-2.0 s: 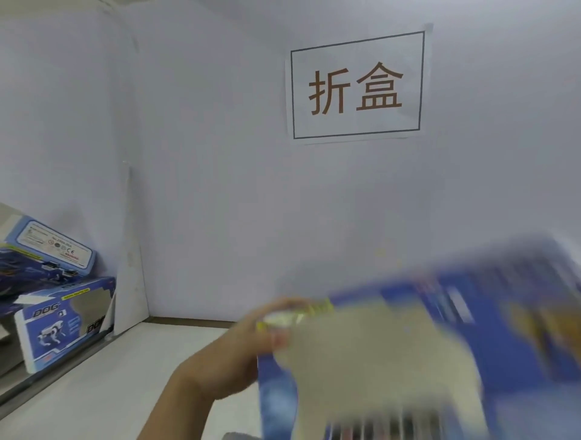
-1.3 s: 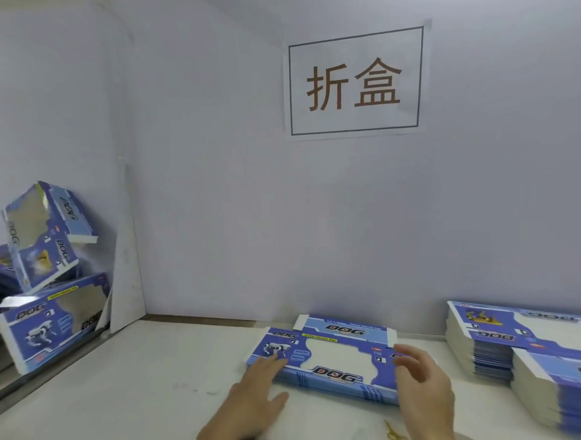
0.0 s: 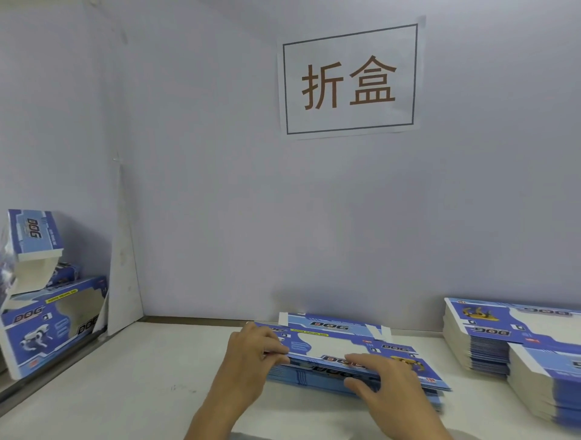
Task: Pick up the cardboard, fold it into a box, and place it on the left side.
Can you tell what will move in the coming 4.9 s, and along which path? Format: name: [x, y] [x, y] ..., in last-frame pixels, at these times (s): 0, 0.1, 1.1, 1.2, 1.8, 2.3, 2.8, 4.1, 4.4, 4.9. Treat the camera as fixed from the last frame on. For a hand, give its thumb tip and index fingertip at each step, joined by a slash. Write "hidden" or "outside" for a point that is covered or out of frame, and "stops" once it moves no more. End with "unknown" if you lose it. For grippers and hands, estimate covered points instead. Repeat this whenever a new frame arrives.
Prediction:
blue DOG toy cardboard box: [336, 347] [338, 346] [354, 321] [355, 320] [354, 313] [353, 299] [338, 263] [331, 292] [336, 296] [339, 298]
small stack of flat blue box blanks: [334, 377] [334, 377] [330, 366] [333, 361] [334, 361] [336, 368] [272, 363] stops
left hand: [291, 348]/[293, 341] [290, 342]/[293, 338] [290, 359]/[260, 336] [289, 351]/[263, 328] [297, 332]/[286, 339] [293, 329]/[270, 310] [302, 285]/[288, 270] [300, 276]/[301, 256] [307, 278]/[308, 257] [313, 277]/[310, 258]
right hand: [340, 374]/[340, 347] [343, 369]/[342, 343] [377, 343]/[375, 327] [379, 340]/[374, 328] [381, 337]/[376, 323] [400, 322]/[392, 311] [425, 273]/[416, 262] [361, 298]/[354, 285] [363, 303]/[356, 287] [357, 298]/[356, 292]

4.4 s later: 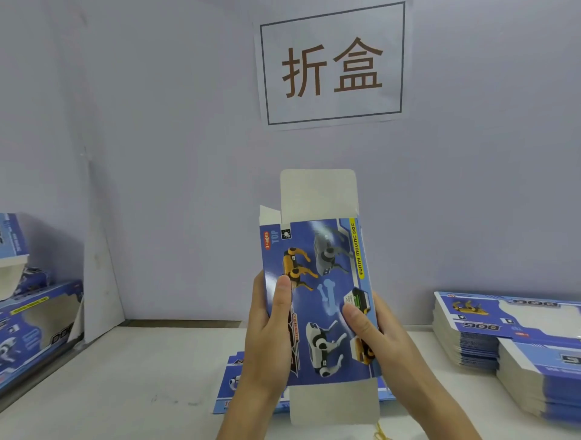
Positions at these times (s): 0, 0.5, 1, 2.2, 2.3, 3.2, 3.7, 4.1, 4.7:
blue DOG toy cardboard box: [320, 301] [325, 304] [343, 309] [324, 347] [318, 349] [341, 352] [336, 358] [347, 360] [334, 369]
left hand: [288, 285]/[289, 261] [294, 285]/[292, 261] [317, 296]/[321, 271] [315, 293]/[303, 260] [306, 293]/[303, 261] [310, 287]/[281, 224] [290, 273]/[307, 273] [295, 279]/[318, 280] [287, 275]/[270, 223]
right hand: [349, 310]/[342, 289] [342, 305]/[343, 295] [382, 289]/[404, 246] [347, 304]/[385, 244] [342, 305]/[383, 243] [365, 286]/[401, 222] [363, 296]/[363, 263] [399, 257]/[363, 248] [382, 285]/[375, 231]

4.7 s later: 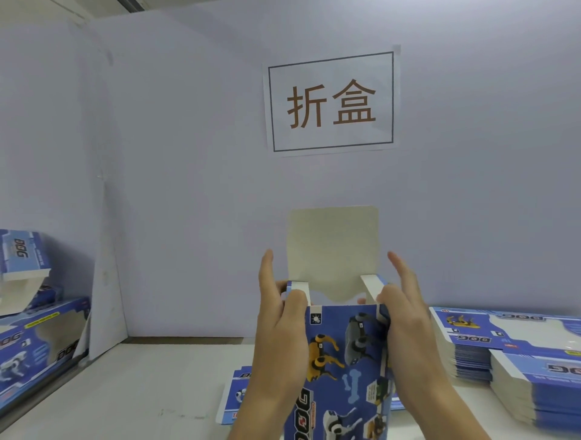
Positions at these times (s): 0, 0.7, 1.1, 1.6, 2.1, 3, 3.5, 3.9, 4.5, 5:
blue DOG toy cardboard box: [341, 367] [334, 366] [331, 364] [340, 333] [330, 387] [329, 393] [330, 396] [334, 387] [328, 336] [331, 360]
left hand: [298, 285]/[283, 239] [283, 285]/[292, 292] [282, 277]/[292, 288] [286, 259]/[285, 240] [284, 295]/[289, 287] [305, 314]/[304, 294] [308, 319]/[304, 307] [282, 293]/[302, 298] [311, 284]/[278, 232] [314, 295]/[313, 277]
right hand: [381, 292]/[373, 246] [372, 302]/[349, 290] [375, 291]/[341, 267] [409, 254]/[420, 220] [346, 334]/[365, 366] [352, 303]/[346, 292] [352, 312]/[347, 302] [369, 303]/[366, 279] [370, 274]/[368, 226] [378, 275]/[354, 270]

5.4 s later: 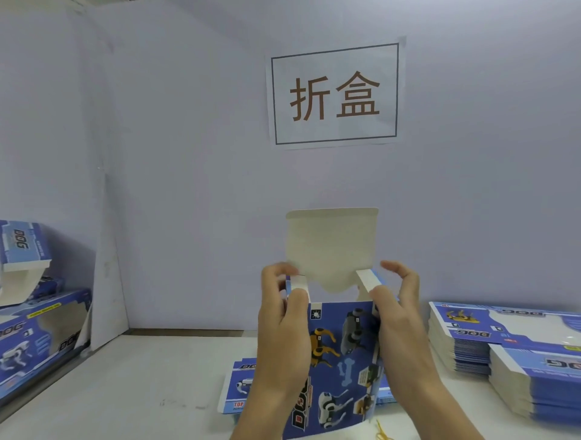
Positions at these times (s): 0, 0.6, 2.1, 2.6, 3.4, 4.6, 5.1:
blue DOG toy cardboard box: [335, 358] [335, 353] [329, 352] [326, 352] [323, 350] stops
left hand: [299, 279]/[309, 269] [297, 282]/[305, 273] [305, 296]/[311, 287] [301, 292]/[309, 287] [309, 298]/[308, 281] [304, 287]/[300, 278] [298, 284]/[298, 281]
right hand: [367, 286]/[368, 265] [389, 270]/[351, 263] [367, 301]/[361, 295] [356, 306]/[351, 286] [357, 300]/[353, 286] [347, 296]/[340, 286] [350, 291]/[339, 279]

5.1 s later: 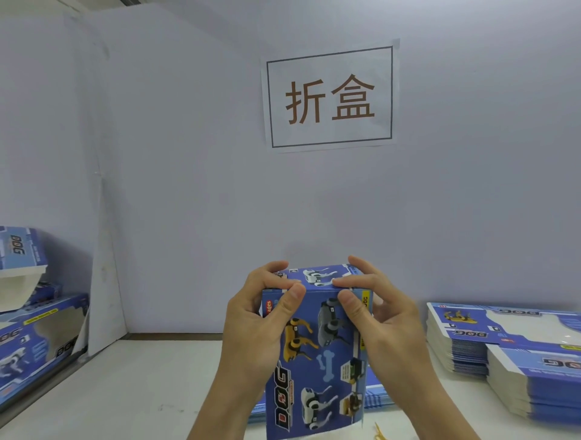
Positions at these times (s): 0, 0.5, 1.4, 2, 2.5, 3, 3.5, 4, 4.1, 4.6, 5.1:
blue DOG toy cardboard box: [317, 354] [256, 279] [322, 329] [331, 370] [338, 386] [339, 393] [338, 390] [328, 405] [335, 405] [346, 406] [352, 398]
left hand: [294, 288]/[294, 285] [201, 274]/[176, 277] [283, 293]/[252, 262] [317, 312]/[273, 263] [278, 304]/[295, 310] [280, 306]/[284, 303] [266, 304]/[272, 281] [275, 311]/[277, 299] [280, 313]/[283, 304] [300, 308]/[298, 295] [297, 297]/[299, 282]
right hand: [346, 294]/[335, 282] [300, 310]/[293, 304] [321, 347]/[352, 280] [338, 314]/[359, 268] [350, 298]/[343, 319] [360, 305]/[352, 304] [347, 324]/[359, 282] [350, 306]/[321, 324] [359, 314]/[327, 316] [341, 313]/[334, 290] [357, 307]/[354, 285]

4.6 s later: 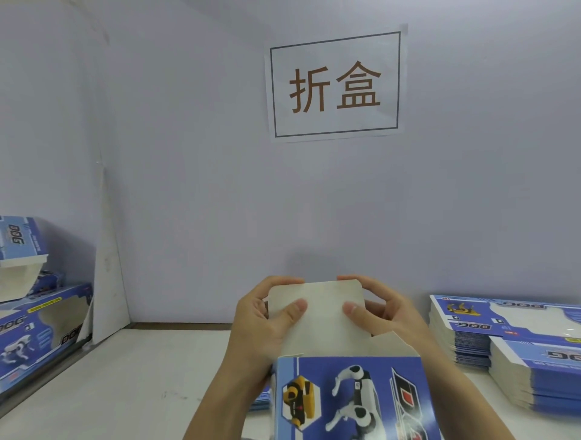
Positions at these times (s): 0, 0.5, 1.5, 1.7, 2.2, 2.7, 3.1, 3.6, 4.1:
blue DOG toy cardboard box: [350, 395] [356, 386] [183, 164] outside hidden hidden hidden hidden hidden
blue DOG toy cardboard box: hidden hidden [312, 363] [312, 363] [313, 364] [330, 348] [305, 303] [378, 291] [352, 303]
left hand: [303, 297]/[302, 284] [300, 287]/[303, 271] [175, 240]/[179, 224] [218, 277]/[217, 260] [296, 389]/[295, 360] [307, 366]/[297, 352] [285, 313]/[287, 305] [368, 339]/[369, 317] [301, 292]/[293, 276]
right hand: [345, 303]/[338, 280] [361, 298]/[358, 275] [413, 371]/[395, 349] [401, 367]/[383, 352] [385, 367]/[368, 358] [388, 369]/[369, 360] [377, 339]/[360, 336] [385, 295]/[382, 294] [376, 288]/[385, 274]

